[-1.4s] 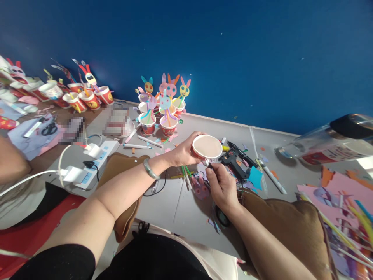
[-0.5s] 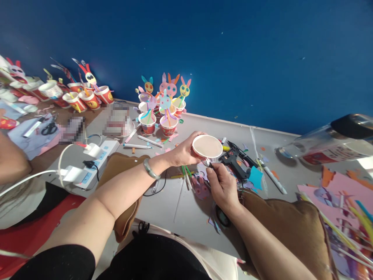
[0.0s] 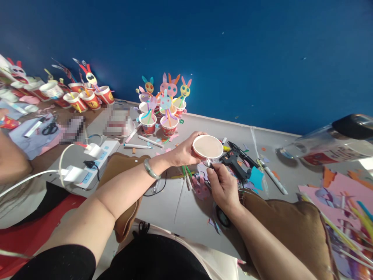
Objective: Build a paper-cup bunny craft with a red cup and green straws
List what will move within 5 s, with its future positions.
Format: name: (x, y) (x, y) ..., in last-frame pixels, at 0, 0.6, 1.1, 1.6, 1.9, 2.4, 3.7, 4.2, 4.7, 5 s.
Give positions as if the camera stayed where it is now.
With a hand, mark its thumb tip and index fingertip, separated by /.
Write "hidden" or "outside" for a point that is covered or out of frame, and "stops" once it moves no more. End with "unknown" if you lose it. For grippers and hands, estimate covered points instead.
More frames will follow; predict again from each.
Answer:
red paper cup: (207, 150) (207, 151) (200, 153) (207, 154) (207, 153) (207, 153) (204, 149) (204, 148) (208, 148) (211, 147)
left hand: (208, 163)/(210, 136) (208, 156)/(210, 139) (196, 144)/(202, 142) (205, 153)/(202, 157) (207, 157)/(205, 156) (210, 155)/(206, 159) (204, 157)/(202, 158) (203, 156)/(203, 157) (207, 155)/(202, 158) (207, 154)/(203, 155)

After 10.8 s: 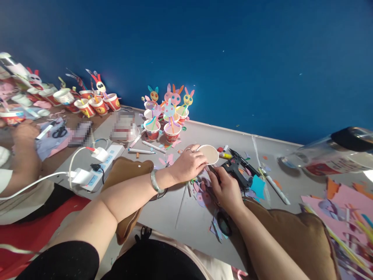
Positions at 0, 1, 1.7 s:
red paper cup: (207, 156) (205, 156) (208, 164)
small black snips: (212, 170) (211, 169) (231, 171)
left hand: (207, 163)/(204, 166) (205, 161)/(203, 164) (208, 157)/(209, 157)
right hand: (208, 171)/(211, 176) (207, 170)/(208, 174) (223, 166)/(221, 165)

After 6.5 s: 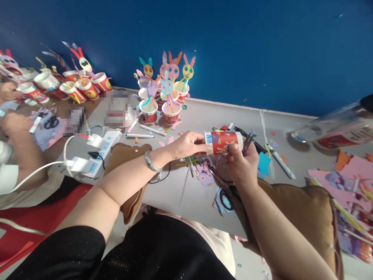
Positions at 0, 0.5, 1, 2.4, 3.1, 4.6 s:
red paper cup: (224, 142) (220, 134) (217, 125) (217, 126) (218, 128) (222, 137)
small black snips: hidden (239, 145) (217, 159) (218, 157) (218, 157) (214, 158)
left hand: (219, 149)/(208, 152) (212, 137)/(209, 142) (213, 132)/(211, 136) (215, 135)/(213, 137) (212, 135)/(211, 138) (209, 138)/(201, 144)

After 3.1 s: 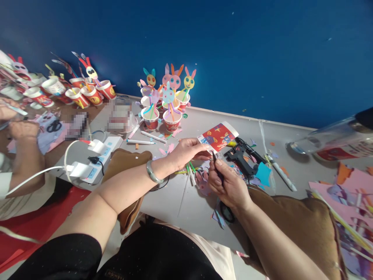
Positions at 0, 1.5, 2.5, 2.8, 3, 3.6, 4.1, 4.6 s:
red paper cup: (218, 138) (221, 147) (215, 159) (213, 160) (210, 163) (207, 163) (207, 160) (209, 167)
small black snips: (217, 167) (213, 168) (235, 161) (234, 161) (226, 162) stops
left hand: (212, 144)/(211, 148) (208, 147)/(201, 153) (214, 150)/(205, 155) (213, 153)/(213, 152) (212, 155)/(210, 159) (212, 154)/(212, 156) (214, 158)/(210, 161) (216, 159)/(213, 161)
right hand: (214, 159)/(211, 168) (212, 160)/(209, 171) (212, 161)/(229, 162) (217, 158)/(228, 163) (212, 161)/(221, 166) (219, 162)/(217, 158) (219, 161)/(220, 165) (220, 162)/(219, 167)

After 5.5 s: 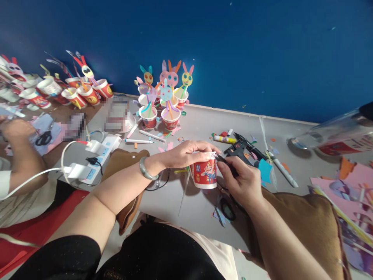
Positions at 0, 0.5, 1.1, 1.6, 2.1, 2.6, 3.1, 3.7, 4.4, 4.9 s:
red paper cup: (205, 171) (205, 173) (203, 176) (200, 175) (202, 177) (200, 180) (197, 181) (196, 180) (207, 176) (206, 174)
small black snips: (224, 160) (224, 161) (223, 163) (222, 163) (224, 164) (223, 166) (221, 167) (220, 169) (231, 172) (231, 172)
left hand: (214, 156)/(209, 165) (214, 157)/(210, 166) (214, 160)/(210, 167) (213, 159)/(206, 166) (213, 159)/(205, 166) (212, 163)/(208, 168) (211, 165)/(202, 168) (209, 164)/(206, 169) (216, 165)/(223, 171) (215, 164)/(217, 171)
right hand: (218, 162)/(220, 167) (218, 162)/(218, 167) (218, 165)/(217, 165) (218, 165)/(219, 167) (218, 164)/(220, 167) (217, 167)/(218, 167) (216, 169)/(217, 170) (216, 170)/(214, 169) (218, 168)/(220, 164) (221, 168)/(219, 168)

